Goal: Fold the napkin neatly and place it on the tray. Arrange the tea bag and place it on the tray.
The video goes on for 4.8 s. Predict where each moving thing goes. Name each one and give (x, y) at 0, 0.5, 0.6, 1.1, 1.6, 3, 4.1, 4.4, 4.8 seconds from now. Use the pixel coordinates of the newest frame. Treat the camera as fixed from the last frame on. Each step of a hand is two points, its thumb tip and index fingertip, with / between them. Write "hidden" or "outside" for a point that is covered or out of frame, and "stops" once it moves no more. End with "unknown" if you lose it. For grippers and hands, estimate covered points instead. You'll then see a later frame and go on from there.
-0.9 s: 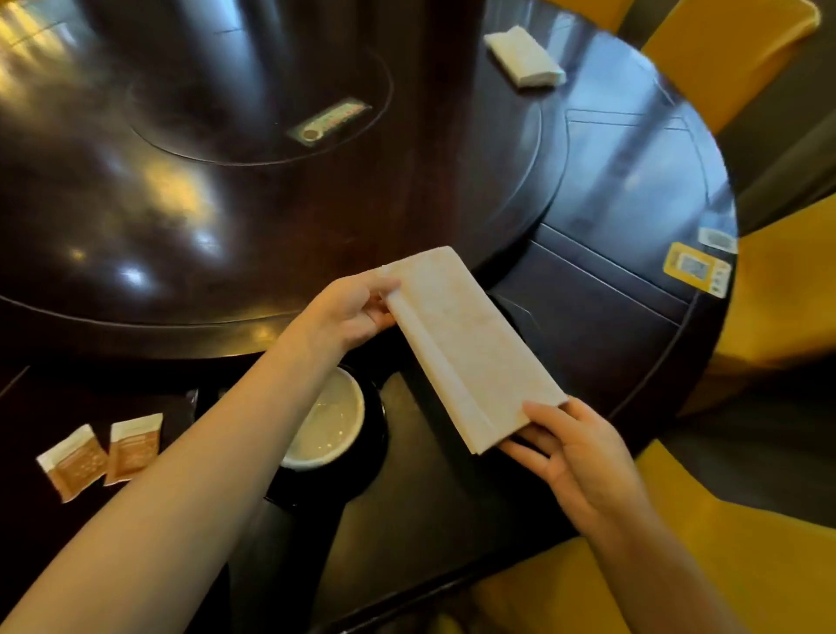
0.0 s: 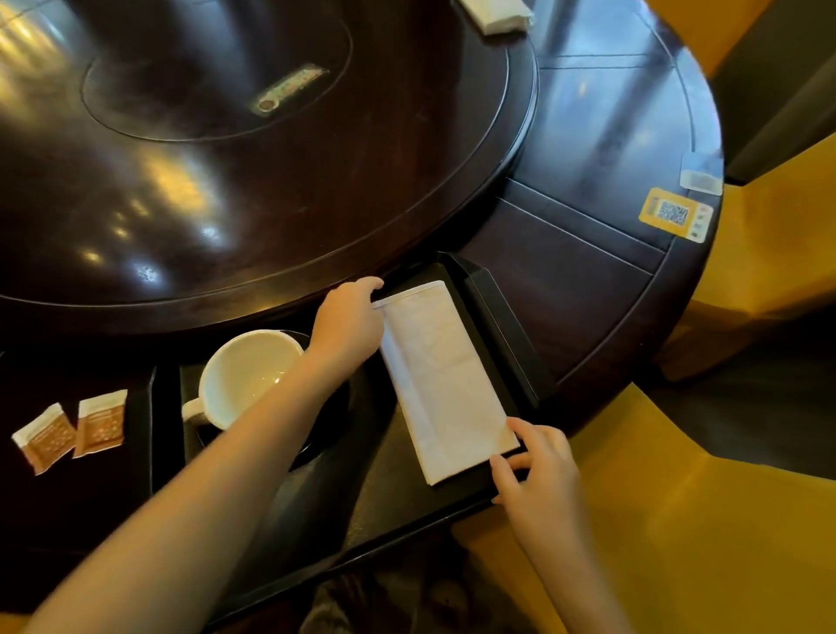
orange and white tea bag: (101, 422) (101, 422) (101, 422) (101, 422) (101, 422) (131, 422) outside outside outside
orange and white tea bag: (44, 438) (44, 438) (44, 438) (44, 438) (44, 438) (73, 438) outside hidden hidden
left hand: (371, 306)/(378, 274) (418, 400)/(381, 353) (418, 401)/(380, 353) (421, 407)/(382, 357) (173, 329)/(187, 310) (60, 436)/(55, 411) outside outside outside
right hand: (492, 452)/(506, 411) (489, 448)/(494, 406) (488, 449)/(494, 407) (482, 432)/(495, 405) (313, 321)/(327, 299) (115, 413)/(123, 380) outside outside outside

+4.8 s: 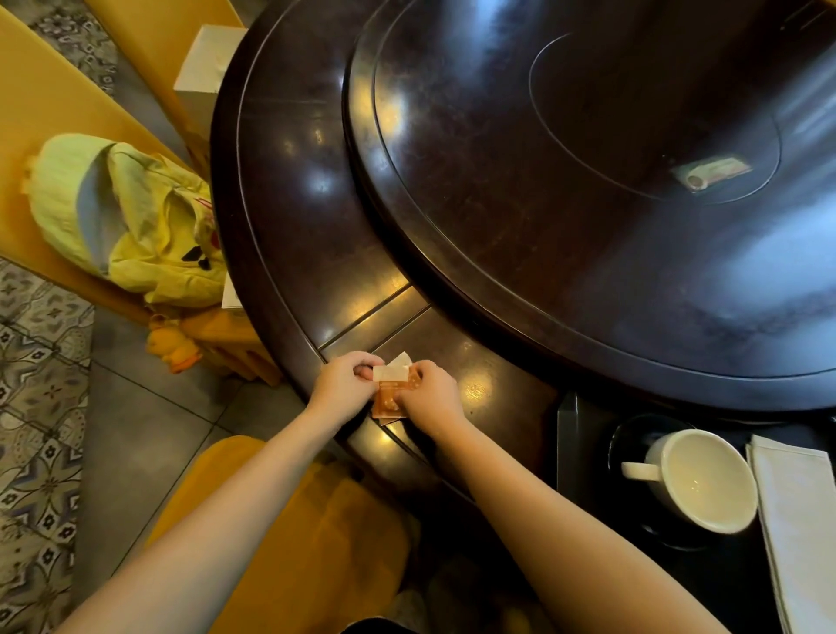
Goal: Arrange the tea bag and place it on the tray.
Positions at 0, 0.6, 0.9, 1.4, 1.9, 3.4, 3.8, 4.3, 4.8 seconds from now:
orange and white tea bag: (391, 392) (519, 332) (571, 369) (814, 439) (733, 608) (671, 594) stops
left hand: (375, 379)/(382, 362) (514, 346)/(514, 324) (583, 332)/(584, 333) (794, 395)/(805, 405) (717, 607)/(724, 596) (661, 583)/(646, 548) (662, 619)/(643, 545) (660, 612)/(642, 540) (669, 619)/(648, 538)
right hand: (397, 387)/(404, 368) (521, 339)/(512, 314) (579, 361)/(581, 310) (830, 430)/outside (743, 620)/(749, 602) (713, 591)/(701, 564) (726, 609)/(710, 579) (709, 600)/(703, 576) (712, 598)/(703, 572)

